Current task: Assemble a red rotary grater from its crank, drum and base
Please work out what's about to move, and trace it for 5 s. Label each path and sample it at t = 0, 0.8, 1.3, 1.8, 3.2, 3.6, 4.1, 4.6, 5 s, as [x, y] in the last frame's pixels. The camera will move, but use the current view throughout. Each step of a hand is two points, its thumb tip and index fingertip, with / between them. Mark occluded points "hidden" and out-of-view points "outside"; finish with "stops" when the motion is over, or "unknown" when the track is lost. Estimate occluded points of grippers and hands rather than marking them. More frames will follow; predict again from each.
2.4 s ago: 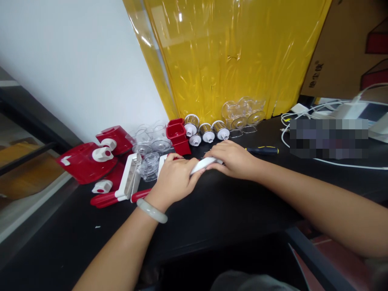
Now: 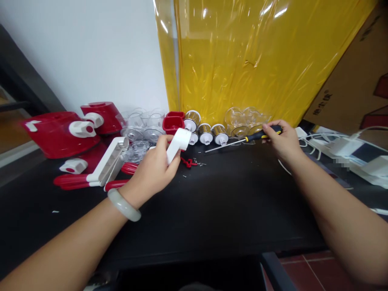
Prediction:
black and yellow screwdriver: [248, 139] [247, 140] [247, 140] [247, 140] [244, 140] [243, 142] [242, 142] [240, 143] [251, 136]
left hand: [178, 153]/[176, 142] [191, 164]/[182, 146] [190, 163]/[181, 144] [188, 162]/[182, 141] [185, 166]/[182, 150] [186, 160]/[182, 145] [185, 159]/[182, 144] [185, 159]/[181, 144] [187, 156]/[180, 138]
right hand: [261, 126]/[264, 128] [262, 125]/[268, 128] [262, 125]/[268, 128] [263, 126]/[268, 128] [260, 126]/[265, 129] [260, 126]/[266, 129] [259, 128]/[266, 129] [260, 129]/[265, 128] [271, 125]/[276, 124]

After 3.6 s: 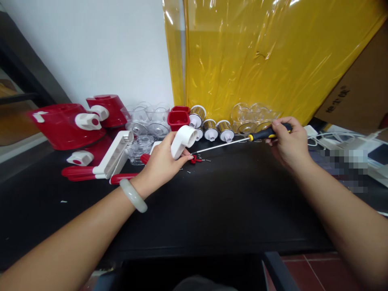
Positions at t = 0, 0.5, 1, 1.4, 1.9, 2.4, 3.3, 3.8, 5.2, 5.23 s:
white crank with red grip: [180, 143] [181, 143] [180, 143] [173, 140] [171, 142] [173, 142] [177, 144] [173, 139] [164, 134] [164, 134]
black and yellow screwdriver: [250, 138] [250, 138] [248, 140] [259, 133] [258, 134] [257, 135] [252, 137] [258, 131] [257, 127] [257, 127]
left hand: [191, 155]/[187, 140] [190, 154]/[187, 138] [189, 154]/[186, 139] [192, 151]/[185, 133] [193, 151]/[189, 137] [193, 153]/[186, 138] [193, 154]/[185, 145] [192, 151]/[182, 138] [175, 138]/[172, 137] [175, 138]/[172, 137]
right hand: [270, 121]/[276, 125] [269, 123]/[275, 125] [269, 125]/[275, 125] [281, 121]/[288, 120] [280, 122]/[287, 121] [280, 122]/[286, 121] [276, 123]/[281, 121] [284, 119]/[290, 119] [295, 115]/[296, 119] [295, 115]/[296, 119]

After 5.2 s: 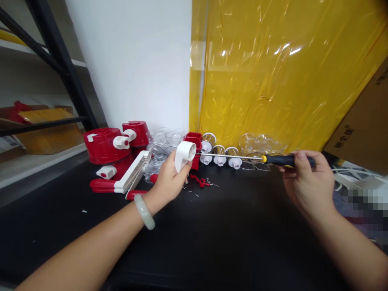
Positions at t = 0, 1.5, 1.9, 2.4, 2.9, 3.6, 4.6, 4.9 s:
white crank with red grip: [182, 158] [186, 162] [187, 172] [185, 182] [188, 186] stops
black and yellow screwdriver: [264, 159] [254, 159] [251, 160] [242, 166] stops
left hand: [191, 162]/[188, 161] [196, 167]/[191, 163] [195, 162]/[191, 168] [197, 164]/[192, 171] [200, 168]/[194, 174] stops
right hand: [298, 154]/[300, 156] [281, 161]/[282, 154] [275, 156]/[277, 155] [262, 154]/[260, 163] [262, 157]/[260, 160] [265, 161]/[260, 159] [266, 159]/[257, 158] [262, 162]/[257, 158]

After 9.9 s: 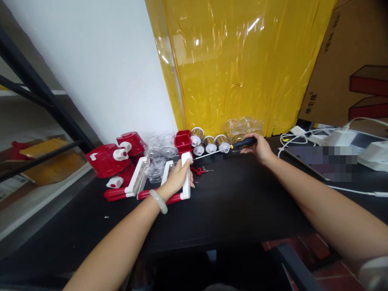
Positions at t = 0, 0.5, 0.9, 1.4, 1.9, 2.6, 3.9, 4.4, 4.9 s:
right hand: [250, 132]/[245, 138] [246, 134]/[244, 140] [249, 136]/[244, 137] [248, 132]/[243, 140] [247, 137]/[243, 139] [247, 138]/[242, 140] [247, 137]/[242, 143] [244, 135]/[244, 143] [246, 141]/[243, 141]

